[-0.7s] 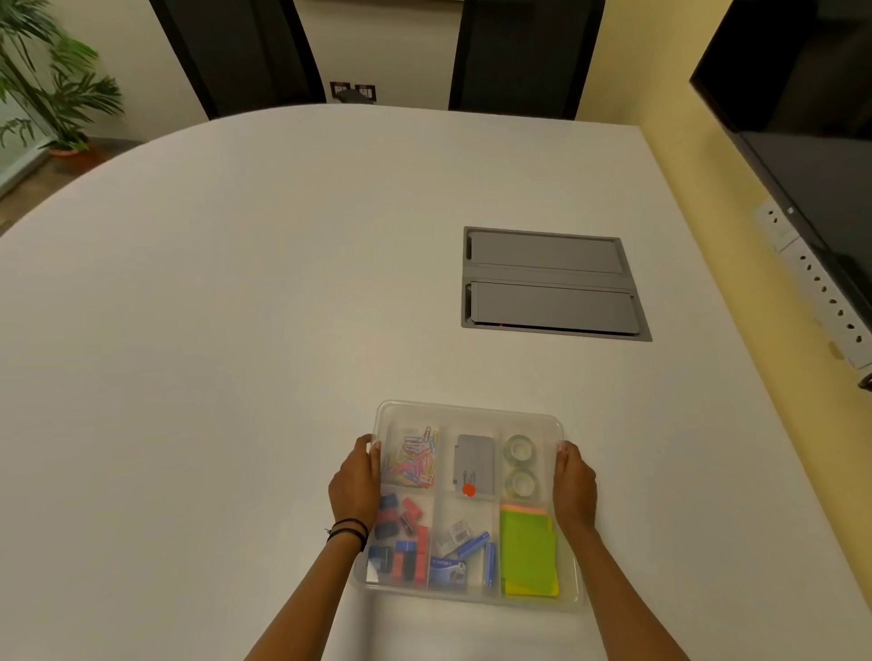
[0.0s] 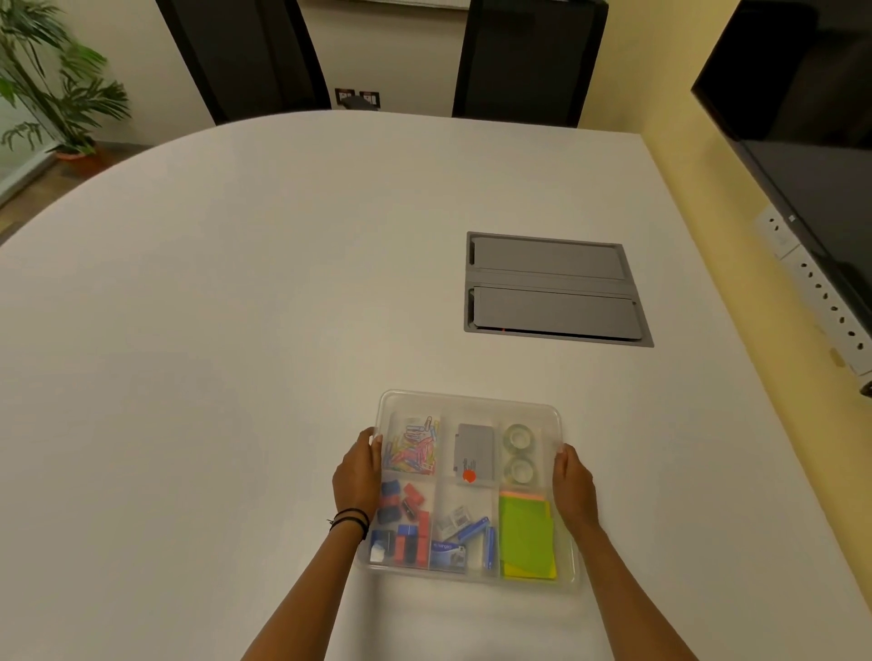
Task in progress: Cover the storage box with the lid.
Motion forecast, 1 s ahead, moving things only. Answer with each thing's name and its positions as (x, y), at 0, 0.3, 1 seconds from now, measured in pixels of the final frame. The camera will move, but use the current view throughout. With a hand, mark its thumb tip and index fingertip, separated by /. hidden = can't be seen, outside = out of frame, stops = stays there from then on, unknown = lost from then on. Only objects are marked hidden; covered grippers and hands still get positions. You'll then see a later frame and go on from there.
clear plastic storage box with lid: (469, 487) (468, 486) (465, 511)
left hand: (380, 438)/(381, 437) (375, 459)/(375, 453) (371, 504)/(368, 497)
right hand: (562, 453)/(552, 461) (566, 484)/(557, 511) (568, 526)/(559, 550)

